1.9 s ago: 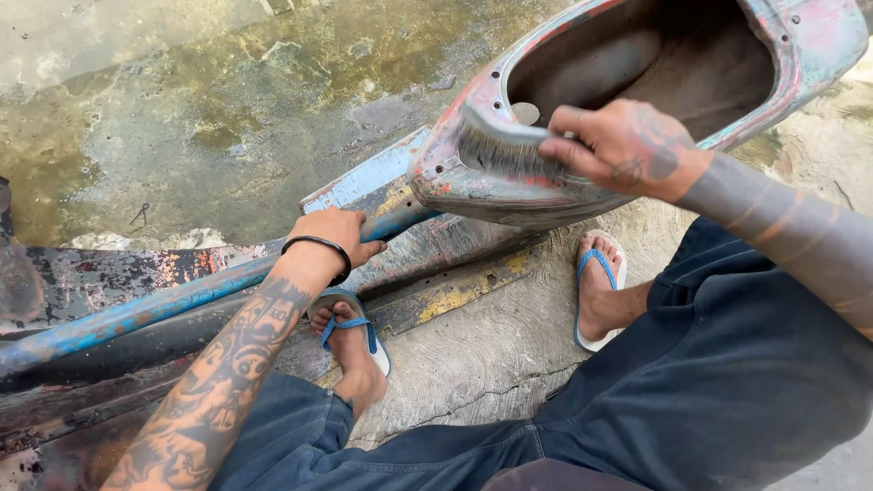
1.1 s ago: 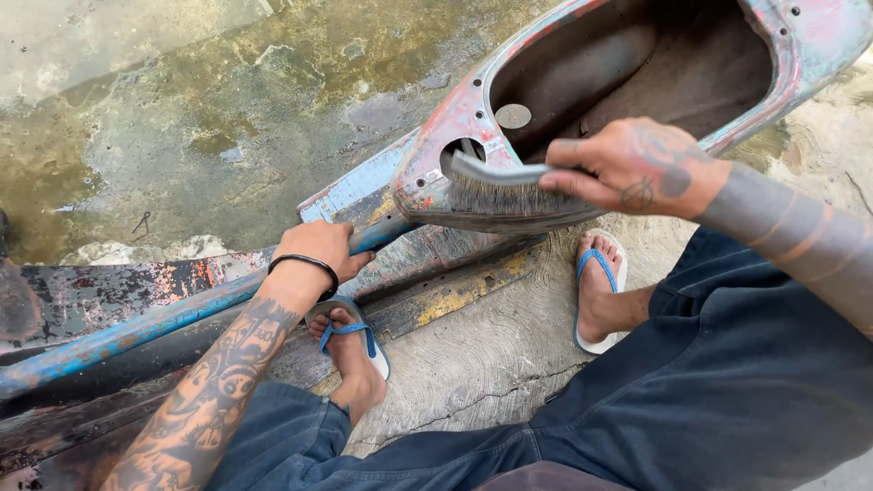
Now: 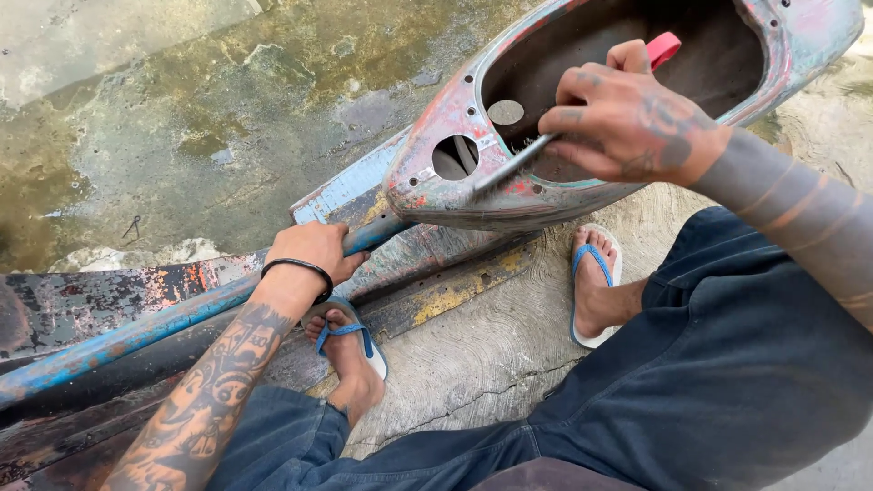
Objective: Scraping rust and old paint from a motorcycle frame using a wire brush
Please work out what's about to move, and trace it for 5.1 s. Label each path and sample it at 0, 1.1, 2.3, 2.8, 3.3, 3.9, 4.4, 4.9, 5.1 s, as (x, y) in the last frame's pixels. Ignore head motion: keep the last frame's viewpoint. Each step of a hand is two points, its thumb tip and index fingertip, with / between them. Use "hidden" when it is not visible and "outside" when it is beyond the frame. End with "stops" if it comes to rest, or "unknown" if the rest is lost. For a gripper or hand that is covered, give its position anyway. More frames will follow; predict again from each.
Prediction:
wire brush with red handle: (543, 145) (531, 180) (537, 173) (546, 179) (556, 145) (546, 143) (525, 189) (534, 154) (540, 127)
right hand: (548, 149)/(546, 132) (530, 191)/(536, 174) (542, 185)/(542, 171) (549, 189)/(546, 176) (558, 152)/(559, 146) (550, 153)/(549, 138) (523, 201)/(516, 192) (543, 166)/(539, 153) (542, 155)/(548, 134)

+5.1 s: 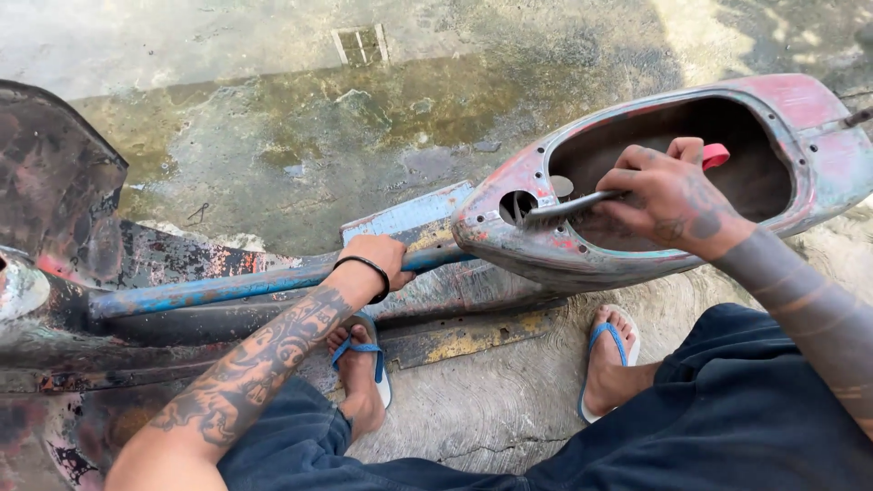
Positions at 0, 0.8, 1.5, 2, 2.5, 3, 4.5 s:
wire brush with red handle: (593, 200) (578, 230) (589, 207) (589, 200) (582, 221) (578, 240) (573, 239)
right hand: (591, 223)/(599, 208) (579, 241)/(589, 229) (591, 223)/(593, 211) (589, 214)/(596, 206) (583, 240)/(597, 234) (580, 250)/(584, 244) (575, 252)/(581, 245)

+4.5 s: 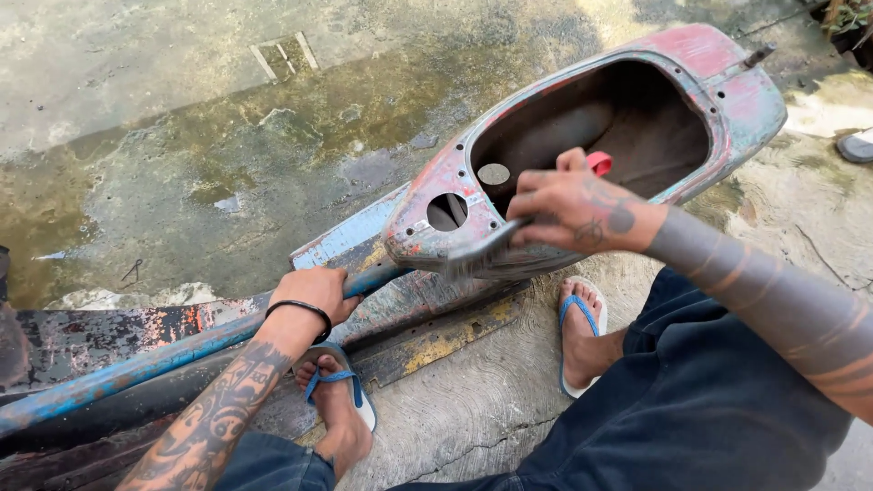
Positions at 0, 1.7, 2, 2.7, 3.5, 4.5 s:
wire brush with red handle: (509, 229) hidden hidden (525, 189) (513, 207) (522, 226)
left hand: (354, 297)/(340, 284) (392, 386)/(368, 373) (398, 388)/(387, 356) (411, 321)/(438, 320) (367, 295)/(357, 277) (367, 293)/(358, 274)

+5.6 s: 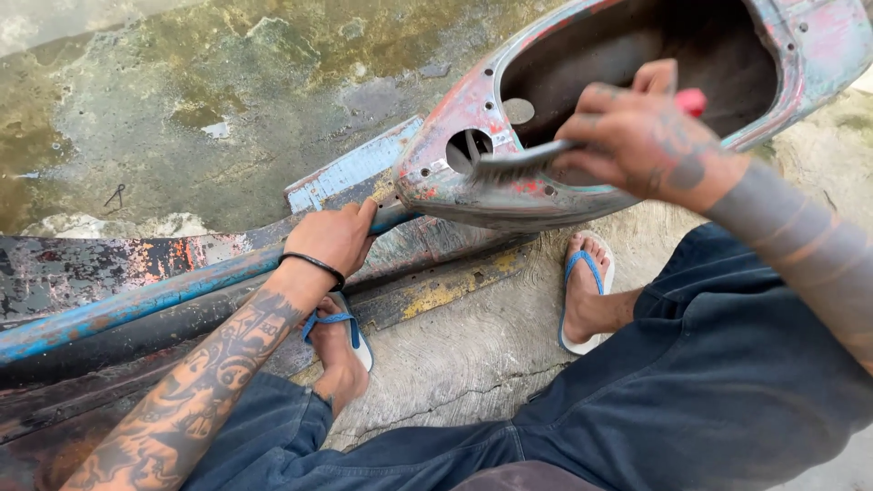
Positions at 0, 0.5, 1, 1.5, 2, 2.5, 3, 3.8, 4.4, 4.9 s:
wire brush with red handle: (557, 150) (543, 167) (527, 180) (524, 185) (529, 169) (543, 152) (559, 163) (533, 190) (524, 182) (526, 181)
right hand: (552, 168)/(573, 155) (545, 178)/(560, 166) (531, 194)/(549, 182) (528, 197)/(540, 189) (537, 176)/(549, 170) (550, 169)/(560, 149) (567, 179)/(575, 162) (536, 201)/(538, 189) (531, 193)/(546, 183) (530, 193)/(546, 187)

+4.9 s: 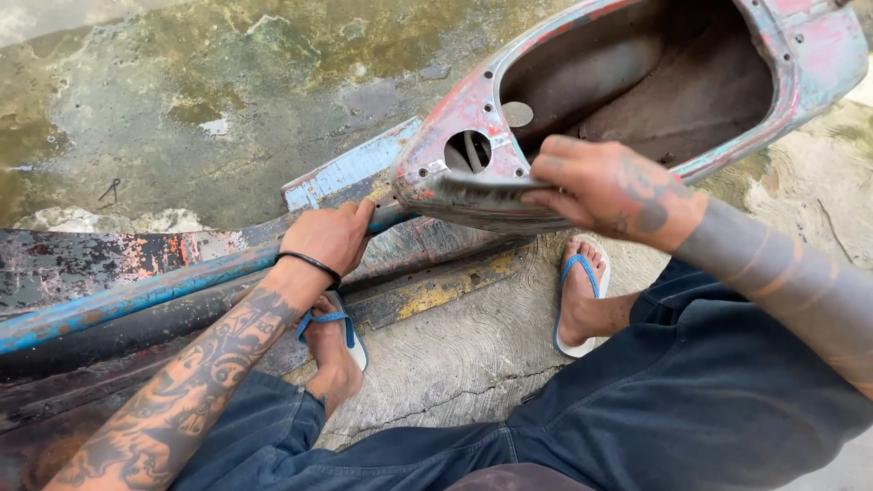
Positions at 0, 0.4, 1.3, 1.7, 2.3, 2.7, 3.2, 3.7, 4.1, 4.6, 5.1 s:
wire brush with red handle: (525, 187) (546, 172) (553, 144) (556, 143) (534, 153) (518, 180) (507, 171) (553, 159) (573, 178) (582, 192) (749, 257)
left hand: (364, 234)/(359, 219) (364, 233)/(359, 218) (367, 234)/(359, 219) (367, 233)/(360, 215) (362, 229)/(362, 210) (365, 231)/(359, 213) (358, 231)/(365, 216) (363, 229)/(359, 217) (364, 230)/(356, 218) (363, 225)/(354, 204) (356, 208)/(351, 196)
right hand: (528, 198)/(544, 193) (551, 187)/(543, 178) (552, 178)/(587, 174) (549, 171)/(577, 180) (544, 184)/(568, 174) (538, 198)/(564, 189) (530, 195)/(551, 182) (586, 213)/(547, 135) (608, 222)/(596, 169) (609, 236)/(602, 191) (785, 301)/(786, 262)

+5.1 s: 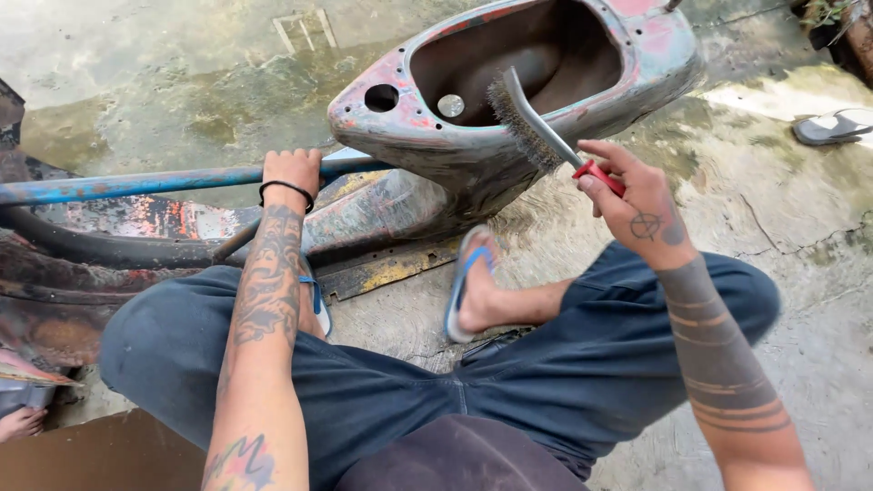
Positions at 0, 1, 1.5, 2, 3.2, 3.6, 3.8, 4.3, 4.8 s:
wire brush with red handle: (557, 145) (555, 215) (580, 165) (561, 125) (425, 93) (434, 118) (406, 88) (397, 75) (377, 63)
left hand: (316, 170)/(313, 161) (316, 188)/(301, 164) (317, 141)/(312, 107) (322, 128)/(332, 84) (338, 86)/(345, 75) (342, 90)/(342, 81) (337, 87)/(340, 81) (324, 92)/(333, 86) (331, 100)/(333, 101)
right hand: (588, 178)/(580, 146) (562, 258)/(567, 228) (586, 207)/(592, 179) (581, 156)/(575, 133) (441, 133)/(435, 97) (451, 157)/(442, 121) (421, 129)/(414, 92) (417, 120)/(408, 83) (401, 102)/(386, 66)

